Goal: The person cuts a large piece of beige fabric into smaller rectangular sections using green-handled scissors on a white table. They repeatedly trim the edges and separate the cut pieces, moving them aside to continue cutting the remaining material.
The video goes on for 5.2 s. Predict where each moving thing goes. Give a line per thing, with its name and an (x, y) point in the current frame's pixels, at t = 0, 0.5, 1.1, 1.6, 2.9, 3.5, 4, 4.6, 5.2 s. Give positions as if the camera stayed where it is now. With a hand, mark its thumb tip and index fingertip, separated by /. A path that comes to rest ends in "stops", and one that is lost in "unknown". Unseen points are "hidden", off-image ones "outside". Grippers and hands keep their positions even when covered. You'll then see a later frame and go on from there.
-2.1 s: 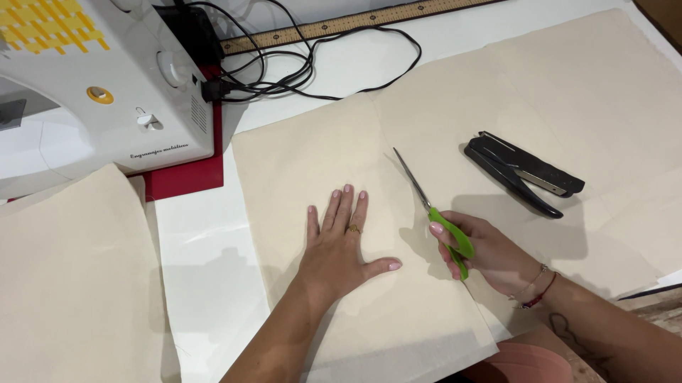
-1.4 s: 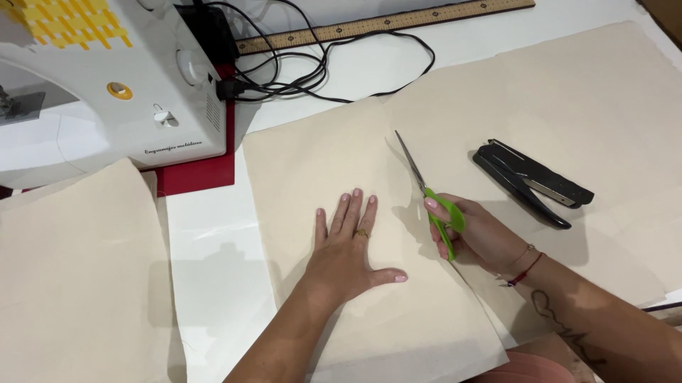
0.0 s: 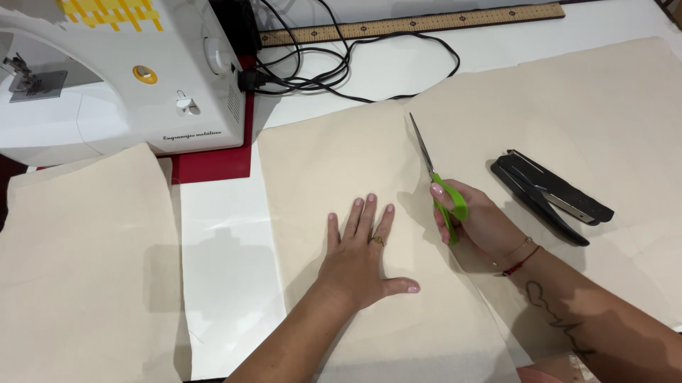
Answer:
green-handled scissors: (437, 181) (436, 183) (438, 182) (435, 163) (427, 138) (424, 129) (418, 118) (418, 117) (442, 105)
beige fabric rectangle: (362, 255) (362, 255) (370, 232) (373, 228) (372, 228) (372, 225) (371, 228) (373, 232) (368, 251)
left hand: (423, 286)/(390, 209) (402, 189)/(388, 155) (383, 87)/(374, 92) (364, 92)/(368, 81) (363, 92)/(369, 80) (362, 92)/(367, 80) (363, 92)/(368, 79) (362, 94)/(367, 81) (324, 135)/(297, 115)
right hand: (436, 187)/(428, 205) (436, 195)/(426, 203) (436, 194)/(425, 202) (436, 171)/(425, 187) (425, 145)/(417, 158) (421, 137)/(412, 146) (414, 127)/(406, 132) (418, 125)/(409, 130) (409, 160)/(419, 97)

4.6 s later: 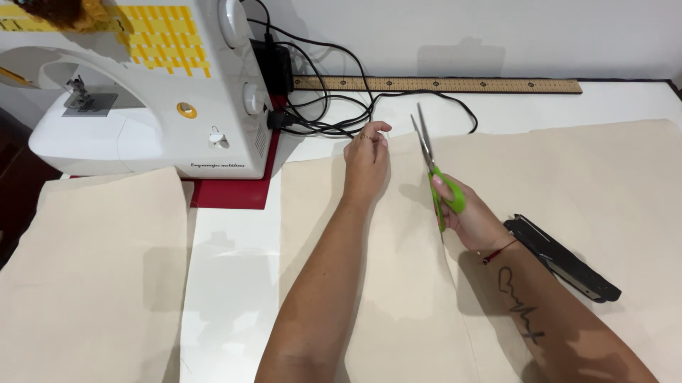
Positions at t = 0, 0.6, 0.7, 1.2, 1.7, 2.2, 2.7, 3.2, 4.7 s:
green-handled scissors: (434, 170) (457, 171) (472, 169) (302, 163) (196, 191) (503, 202) (537, 230) (601, 261) outside
black stapler: (563, 259) (563, 259) (563, 259) (563, 259) (563, 259) (563, 259) (538, 259) (601, 301) (574, 291)
large beige fabric sheet: (586, 223) (586, 223) (586, 223) (586, 223) (586, 223) (586, 223) (586, 223) (526, 287) (469, 300)
beige fabric rectangle: (378, 277) (373, 278) (381, 268) (183, 294) (131, 279) (110, 294) stops
left hand: (382, 143)/(388, 131) (342, 178)/(320, 155) (322, 211)/(306, 188) outside outside (284, 319)/(281, 298) (492, 323)/(458, 287) (386, 281)/(374, 287) outside
right hand: (433, 178)/(424, 181) (421, 217)/(436, 160) (421, 225)/(438, 155) (259, 233)/(271, 155) (182, 226)/(197, 193) (505, 247)/(508, 194) (535, 274)/(544, 224) (587, 304)/(610, 252) outside

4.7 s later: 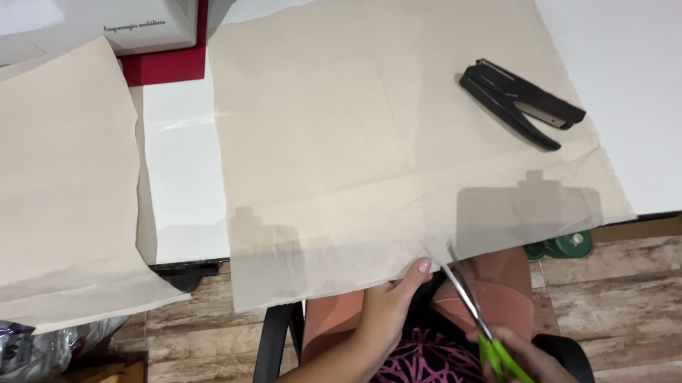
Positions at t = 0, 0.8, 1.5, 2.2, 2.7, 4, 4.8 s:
green-handled scissors: (485, 332) (456, 304) (452, 306) (447, 281) (447, 274) (442, 245) (443, 231)
large beige fabric sheet: (426, 144) (422, 146) (438, 145) (463, 124) (476, 114) (486, 105) (500, 100)
right hand: (501, 365)/(468, 332) (457, 339)/(441, 299) (449, 337)/(438, 301) (446, 315)/(433, 280) (444, 304)/(431, 275) (438, 275)/(428, 248) (439, 260)/(428, 231)

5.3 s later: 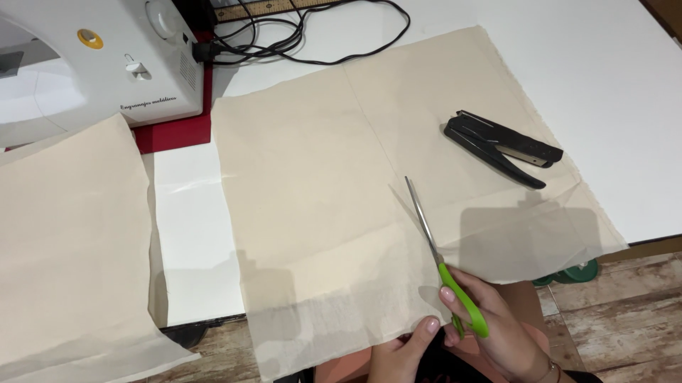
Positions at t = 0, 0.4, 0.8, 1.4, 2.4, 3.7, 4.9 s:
green-handled scissors: (441, 265) (438, 263) (432, 238) (431, 234) (417, 211) (411, 190) (394, 170)
large beige fabric sheet: (474, 170) (472, 166) (475, 164) (476, 164) (476, 161) (469, 143) (469, 143)
left hand: (437, 319)/(446, 312) (437, 318)/(445, 311) (434, 318)/(413, 281) (438, 322)/(414, 288) (431, 323)/(407, 299) (394, 171)/(379, 131) (364, 170)/(336, 135)
right hand: (440, 290)/(425, 265) (435, 290)/(422, 261) (430, 261)/(418, 237) (424, 256)/(404, 247) (412, 230)/(394, 224) (405, 203)/(391, 213) (386, 180)/(375, 186)

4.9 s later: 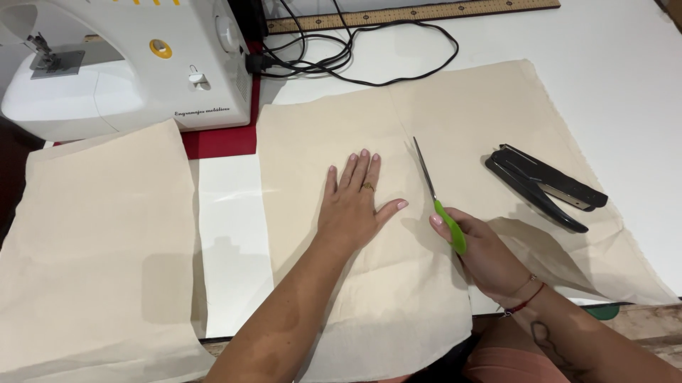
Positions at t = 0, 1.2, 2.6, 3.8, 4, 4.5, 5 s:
green-handled scissors: (437, 203) (424, 172) (409, 143) (397, 125) (393, 113) (392, 111) (372, 113)
left hand: (405, 199)/(376, 159) (404, 201)/(375, 160) (402, 209)/(373, 164) (400, 214)/(371, 167) (402, 214)/(372, 167) (402, 218)/(375, 168) (279, 222)/(259, 222)
right hand: (429, 213)/(414, 216) (425, 184)/(420, 194) (403, 144)/(408, 169) (391, 126)/(396, 152) (385, 111)/(390, 141) (383, 114)/(388, 130) (375, 146)/(379, 108)

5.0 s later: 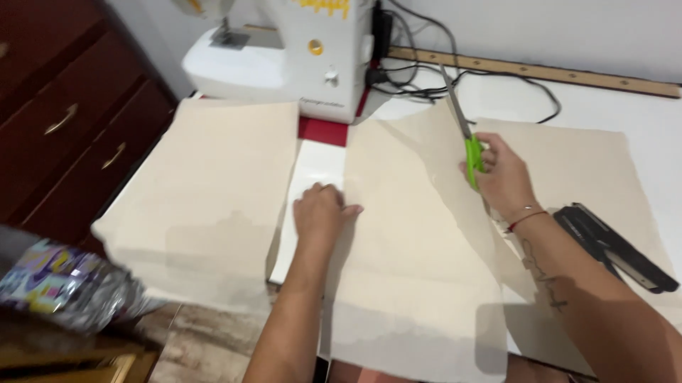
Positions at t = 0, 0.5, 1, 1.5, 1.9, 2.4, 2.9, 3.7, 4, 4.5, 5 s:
green-handled scissors: (470, 140) (378, 121) (306, 117) (585, 187) (601, 230) outside outside (584, 226) (561, 217) outside outside
black stapler: (613, 247) (613, 247) (613, 247) (613, 247) (606, 248) outside outside (574, 246) (557, 236) (569, 243) (569, 243)
large beige fabric sheet: (586, 218) (586, 218) (586, 218) (586, 218) (578, 264) (546, 261) (529, 257) (566, 255) (566, 255) (566, 257) (571, 269)
beige fabric rectangle: (410, 245) (275, 203) (204, 199) (198, 185) (206, 186) stops
left hand: (357, 208)/(339, 203) (184, 244)/(120, 187) (130, 178)/(143, 156) (291, 192)/(284, 165) (498, 231)/(511, 208) (518, 287)/(496, 280) (511, 244)/(509, 219) (540, 319)/(548, 287) (508, 366)/(517, 323) outside (511, 376)/outside
right hand: (464, 170)/(478, 138) (366, 162)/(373, 119) (295, 140)/(308, 119) (571, 223)/(595, 182) (591, 270)/(612, 225) outside outside (569, 265)/(590, 218) (550, 253)/(575, 213) outside outside

